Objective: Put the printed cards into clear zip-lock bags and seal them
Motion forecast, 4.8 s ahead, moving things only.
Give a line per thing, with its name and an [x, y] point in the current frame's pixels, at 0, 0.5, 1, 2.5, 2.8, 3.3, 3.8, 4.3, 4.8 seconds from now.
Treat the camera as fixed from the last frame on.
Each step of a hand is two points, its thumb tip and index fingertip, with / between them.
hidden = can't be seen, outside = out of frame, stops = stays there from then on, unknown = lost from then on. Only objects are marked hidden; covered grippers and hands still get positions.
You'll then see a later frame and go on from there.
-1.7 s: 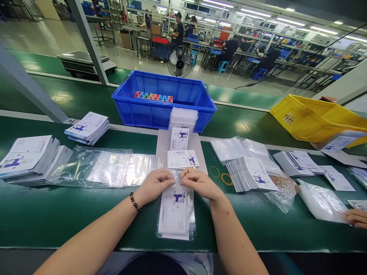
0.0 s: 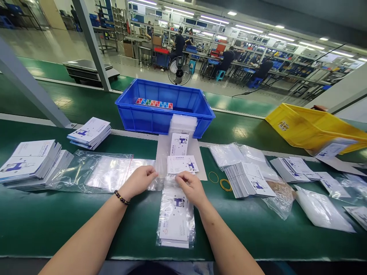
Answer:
clear zip-lock bag: [175, 210] [189, 223] stops
clear zip-lock bag: [148, 174] [165, 183] [161, 190] [172, 200] [169, 200] [168, 214] [173, 223] [173, 220] [175, 211]
white and purple printed card: hidden hidden hidden hidden hidden [184, 164] [183, 164] [185, 183] [174, 217]
left hand: [159, 174]/[154, 181] [169, 176]/[161, 184] [168, 176]/[167, 185] [172, 183]/[167, 194] [166, 175]/[160, 187] [165, 188]/[159, 193] [175, 199]/[171, 204] [176, 192]/[173, 196] [176, 185]/[173, 181]
right hand: [176, 178]/[175, 180] [176, 177]/[173, 175] [171, 185]/[167, 180] [176, 181]/[180, 192] [168, 190]/[166, 185] [174, 201]/[181, 201] [195, 167]/[200, 158] [194, 169]/[193, 168] [180, 187]/[181, 188]

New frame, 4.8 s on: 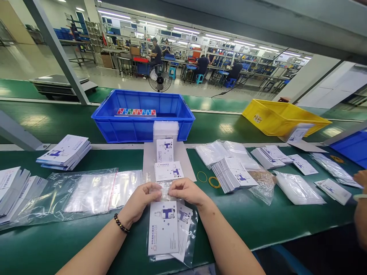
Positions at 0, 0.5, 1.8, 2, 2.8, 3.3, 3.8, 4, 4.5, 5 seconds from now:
clear zip-lock bag: hidden hidden hidden [133, 188] [140, 207] [144, 206] [143, 206] [145, 225] [149, 228] [152, 234]
left hand: [163, 192]/[161, 189] [162, 189]/[159, 194] [157, 186]/[159, 180] [140, 181]/[139, 187] [155, 186]/[149, 200] [158, 188]/[153, 200] [150, 182]/[148, 193] [154, 192]/[154, 193] [153, 196]/[150, 202] [159, 200]/[159, 206]
right hand: [168, 194]/[169, 195] [167, 191]/[170, 193] [180, 174]/[177, 176] [164, 189]/[164, 191] [159, 189]/[152, 185] [161, 189]/[160, 197] [158, 192]/[156, 192] [162, 195]/[160, 200] [179, 171]/[181, 167] [182, 168]/[185, 161]

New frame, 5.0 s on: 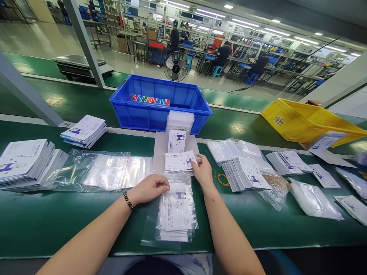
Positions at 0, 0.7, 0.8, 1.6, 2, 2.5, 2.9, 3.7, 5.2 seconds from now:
clear zip-lock bag: [162, 216] [167, 205] [169, 202] [170, 197] [169, 200] [173, 205] [174, 199] stops
white and purple printed card: [181, 160] [166, 212] [168, 208] [169, 202] [169, 205] [172, 209] [174, 202] stops
clear zip-lock bag: hidden hidden hidden hidden hidden hidden [141, 171] [157, 188] [169, 208]
left hand: [169, 187]/[168, 193] [172, 179]/[172, 181] [172, 178]/[170, 174] [166, 172]/[163, 176] [168, 175]/[165, 179] [169, 177]/[167, 181] [143, 174]/[140, 179] [167, 172]/[164, 182] [166, 180]/[160, 184]
right hand: [193, 161]/[196, 155] [176, 187]/[176, 191] [177, 183]/[175, 182] [177, 176]/[178, 177] [175, 177]/[177, 180] [175, 179]/[176, 183] [182, 171]/[181, 168] [167, 180]/[164, 176] [186, 166]/[185, 163]

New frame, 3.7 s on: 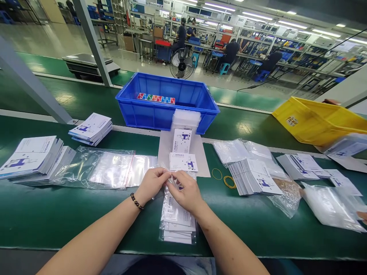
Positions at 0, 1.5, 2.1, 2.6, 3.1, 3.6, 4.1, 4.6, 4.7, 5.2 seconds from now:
clear zip-lock bag: [161, 188] [173, 209] [169, 213] [177, 210] [178, 205] [174, 201] [174, 206] [181, 205] [181, 211] hidden
white and purple printed card: [183, 162] [184, 160] [186, 165] [187, 178] [178, 210] [174, 205] [174, 211] [182, 210] [181, 215] hidden
stack of bagged cards: [178, 216] [178, 216] [178, 216] [178, 216] [178, 216] [178, 216] [178, 216] [178, 216] [181, 221] [176, 272]
left hand: [171, 172]/[168, 182] [170, 180]/[165, 184] [172, 182]/[172, 188] [176, 185]/[176, 191] [178, 177]/[175, 178] [176, 174]/[174, 177] [177, 178]/[175, 182] [159, 179]/[164, 179] [162, 214]/[168, 221] [170, 271]/[175, 264]
right hand: [171, 181]/[168, 176] [191, 166]/[190, 163] [199, 158]/[200, 156] [195, 163]/[195, 163] [183, 182]/[180, 176] [183, 177]/[187, 180] [178, 180]/[180, 183] [183, 185]/[184, 182] [182, 189]/[184, 188] [177, 223]/[181, 218]

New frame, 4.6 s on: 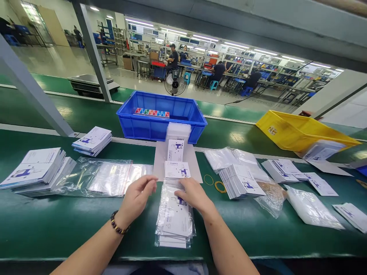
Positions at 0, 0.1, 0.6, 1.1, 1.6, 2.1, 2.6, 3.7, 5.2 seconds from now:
stack of bagged cards: [175, 217] [175, 220] [171, 262] [188, 229] [187, 227] [191, 207] [181, 146] [180, 139] [178, 145]
left hand: [155, 182]/[159, 183] [157, 213]/[163, 221] [165, 272]/[171, 267] [179, 247]/[182, 230] [173, 223]/[169, 202] [181, 205]/[184, 198] [177, 137]/[177, 135] [174, 126]/[168, 125] [173, 181]/[170, 190]
right hand: [177, 191]/[178, 188] [176, 194]/[178, 193] [171, 227]/[176, 222] [193, 234]/[189, 209] [197, 233]/[206, 198] [187, 206]/[181, 199] [181, 155]/[180, 152] [188, 131]/[191, 126] [174, 190]/[167, 181]

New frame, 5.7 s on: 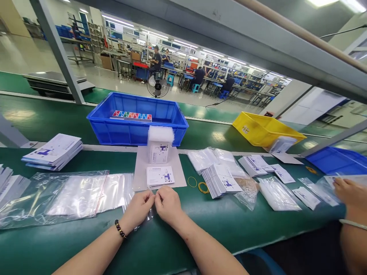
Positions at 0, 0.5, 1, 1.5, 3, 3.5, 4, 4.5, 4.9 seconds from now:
clear zip-lock bag: [143, 211] [145, 216] [154, 228] [154, 230] [158, 221] [159, 223] [159, 223] [159, 223] [159, 230]
white and purple printed card: [161, 176] [161, 176] [159, 176] [169, 173] [158, 228] [158, 228] [158, 227] [159, 228] [160, 233]
clear zip-lock bag: hidden hidden hidden hidden hidden hidden hidden [119, 190] [138, 192]
left hand: [156, 195]/[149, 206] [150, 190]/[151, 187] [151, 193]/[149, 181] [152, 201]/[153, 205] [155, 194]/[152, 199] [151, 194]/[152, 197] [155, 199]/[155, 201] [124, 194]/[121, 194] [132, 191]/[132, 199]
right hand: [160, 192]/[158, 199] [156, 196]/[152, 198] [169, 179]/[168, 176] [180, 170]/[181, 172] [160, 196]/[161, 197] [159, 195]/[163, 199] [154, 197]/[159, 202] [159, 191]/[161, 196] [151, 192]/[149, 190]

